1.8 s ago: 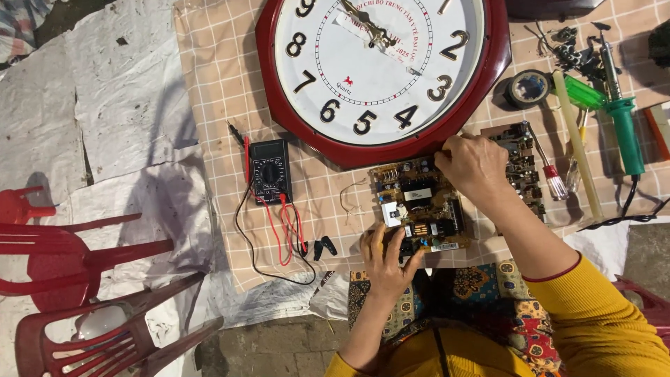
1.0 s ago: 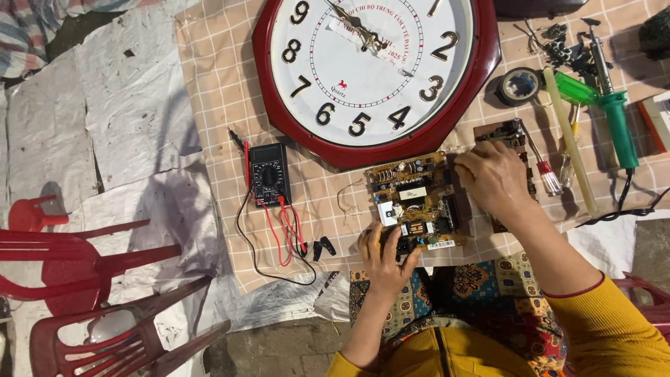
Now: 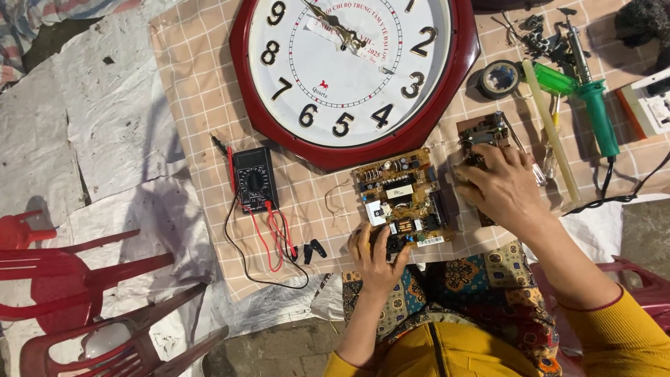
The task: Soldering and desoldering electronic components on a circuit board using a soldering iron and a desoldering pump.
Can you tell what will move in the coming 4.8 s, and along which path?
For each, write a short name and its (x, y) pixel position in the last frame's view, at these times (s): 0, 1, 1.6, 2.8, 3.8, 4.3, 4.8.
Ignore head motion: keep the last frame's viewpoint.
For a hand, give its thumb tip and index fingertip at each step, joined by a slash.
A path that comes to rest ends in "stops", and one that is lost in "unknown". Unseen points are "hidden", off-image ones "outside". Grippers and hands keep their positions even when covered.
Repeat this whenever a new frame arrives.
right hand: (462, 188)/(461, 170) (459, 169)/(460, 164) (440, 183)/(439, 179) (424, 207)/(427, 209) (397, 225)/(398, 222) (482, 321)/(479, 329) (440, 270)/(434, 273)

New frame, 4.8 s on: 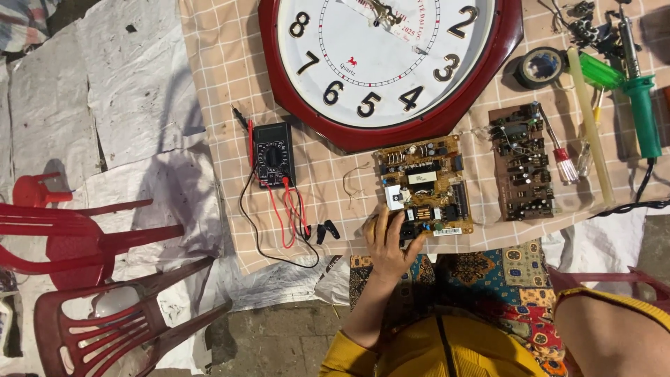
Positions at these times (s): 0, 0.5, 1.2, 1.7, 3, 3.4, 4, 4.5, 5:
black electrical tape roll: (540, 67) (540, 67) (540, 67) (535, 68) (469, 237) (468, 249) (467, 260) (468, 258) (480, 251)
left hand: (425, 237)/(403, 212) (425, 236)/(403, 215) (424, 238)/(402, 216) (424, 239)/(399, 217) (479, 259)/(472, 252) (473, 268)/(469, 263) (463, 275)/(460, 272) (460, 285)/(464, 281) (350, 216)/(348, 204)
right hand: (459, 260)/(452, 263) (475, 179)/(477, 171) (453, 165)/(469, 159) (528, 90)/(540, 72) (478, 262)/(481, 250) (469, 269)/(476, 250) (464, 278)/(460, 257) (472, 279)/(463, 272) (479, 271)/(474, 265)

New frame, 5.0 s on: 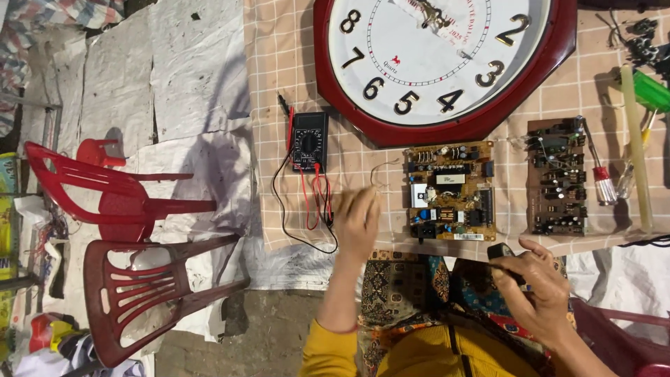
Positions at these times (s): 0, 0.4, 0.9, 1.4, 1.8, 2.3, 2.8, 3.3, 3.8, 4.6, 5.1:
black electrical tape roll: (501, 254) (496, 258) (481, 245) (511, 257) (506, 259) (496, 263) (495, 261) (492, 267) (501, 262) stops
thin curved brownish wire: (374, 173) (373, 168) (452, 240) (489, 261) (487, 262) (478, 260) (475, 264) (474, 267) (477, 265) (482, 261) (484, 257)
left hand: (378, 203)/(377, 192) (384, 188)/(383, 187) (441, 248)/(438, 251) (480, 263)/(476, 262) (481, 267)/(482, 269) (472, 265)/(472, 268) (472, 270)/(472, 265) (470, 275)/(470, 269) (471, 274)/(471, 273) (477, 265)/(477, 271) (481, 261)/(480, 265)
right hand: (498, 273)/(494, 267) (494, 275)/(491, 268) (477, 261)/(477, 253) (500, 264)/(502, 253) (497, 265)/(495, 255) (487, 270)/(485, 258) (484, 272)/(489, 257) (483, 276)/(486, 258) (487, 267)/(486, 255) stops

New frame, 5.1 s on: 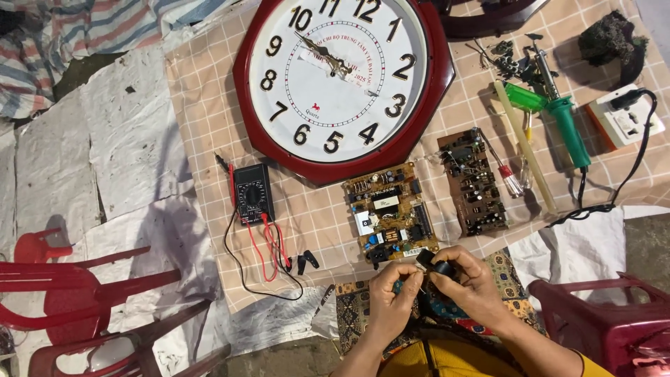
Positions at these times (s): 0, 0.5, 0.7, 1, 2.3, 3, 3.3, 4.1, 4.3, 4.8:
black electrical tape roll: (442, 267) (435, 266) (433, 267) (432, 267) (430, 270) (424, 270) (418, 274) (414, 270) (414, 267) (413, 275)
thin curved brownish wire: (423, 269) (418, 270) (416, 275) (412, 275) (417, 276) (400, 271) (395, 270) (402, 273) (401, 269) hidden
left hand: (420, 274)/(421, 277) (412, 273)/(413, 278) (408, 277)/(414, 280) (406, 276)/(410, 278) (415, 282)/(414, 275) (391, 274)/(392, 273) (385, 271)/(384, 272) (396, 271)/(395, 265) (394, 271)/(394, 262) (376, 264)/(373, 257)
right hand: (434, 274)/(432, 266) (431, 276)/(430, 269) (427, 277)/(427, 269) (427, 279)/(425, 270) (426, 279)/(420, 268) (423, 282)/(415, 271) (417, 283)/(409, 277) (415, 278)/(408, 271) (415, 275)/(408, 270) (412, 284)/(407, 277)

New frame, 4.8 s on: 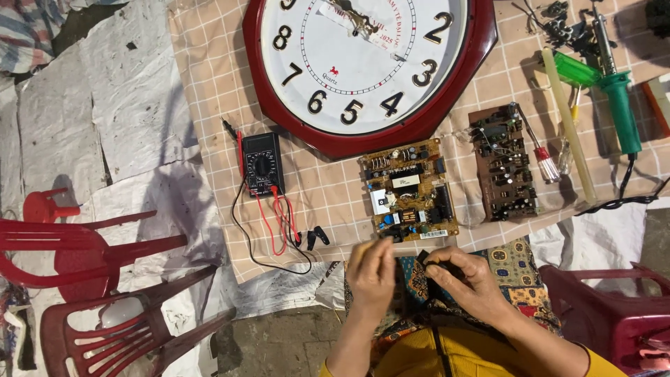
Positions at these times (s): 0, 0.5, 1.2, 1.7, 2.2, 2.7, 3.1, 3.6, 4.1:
black electrical tape roll: (431, 261) (447, 257) (489, 240) (515, 231) (530, 225) (530, 225) (523, 226) stops
thin bent white wire: (459, 132) (459, 132) (459, 132) (459, 132) (464, 129) (469, 126) (477, 118) (469, 113) (482, 93)
left hand: (391, 247)/(389, 239) (389, 227)/(390, 221) (436, 199)/(450, 186) (480, 164)/(474, 153) (475, 143)/(487, 135) (476, 131)/(477, 128) (471, 94)/(477, 90) (449, 119)/(457, 118) (450, 99)/(465, 106)
right hand: (430, 270)/(424, 262) (448, 268)/(441, 260) (489, 248)/(481, 247) (509, 240)/(506, 233) (527, 233)/(522, 225) (524, 231)/(521, 224) (518, 233)/(515, 225) (521, 236)/(515, 231) (523, 237)/(516, 232)

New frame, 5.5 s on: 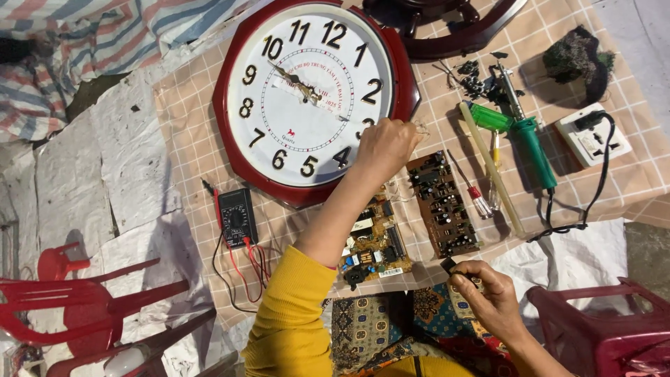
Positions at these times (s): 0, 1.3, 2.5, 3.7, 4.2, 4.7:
black electrical tape roll: (454, 269) (415, 260) (401, 272) (404, 268) (399, 269) (396, 272)
thin bent white wire: (422, 131) (384, 256) (387, 271) stops
left hand: (418, 139)/(405, 144) (372, 274)/(380, 271) (377, 292)/(381, 287) (373, 286)/(375, 283) (388, 294)/(376, 284) (383, 281)/(382, 278)
right hand: (457, 280)/(452, 274) (415, 264)/(410, 263) (404, 271)/(399, 275) (409, 268)/(403, 271) (403, 273)/(399, 273) (402, 274)/(397, 274)

